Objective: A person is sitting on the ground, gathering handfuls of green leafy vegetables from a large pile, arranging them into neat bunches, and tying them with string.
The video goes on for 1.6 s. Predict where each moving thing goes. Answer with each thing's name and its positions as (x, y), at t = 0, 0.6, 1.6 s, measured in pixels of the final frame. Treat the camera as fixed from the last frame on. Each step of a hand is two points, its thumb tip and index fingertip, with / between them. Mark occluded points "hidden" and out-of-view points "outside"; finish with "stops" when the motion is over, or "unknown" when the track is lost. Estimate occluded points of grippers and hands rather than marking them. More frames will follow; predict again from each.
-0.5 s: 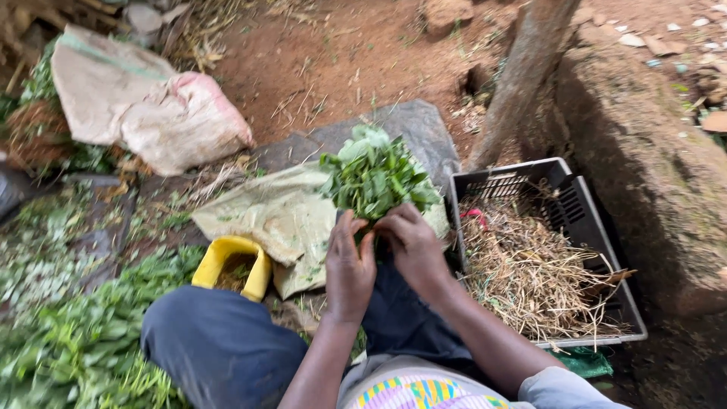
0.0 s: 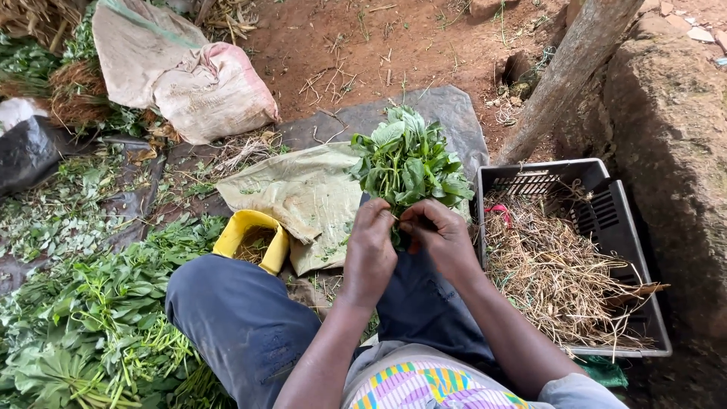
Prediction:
thin brown fibre string: (404, 220) hidden (387, 181)
left hand: (388, 223)/(395, 223) (384, 217)/(384, 211) (383, 183)/(377, 184)
right hand: (402, 221)/(403, 218) (406, 216)/(407, 213) (407, 173)/(407, 179)

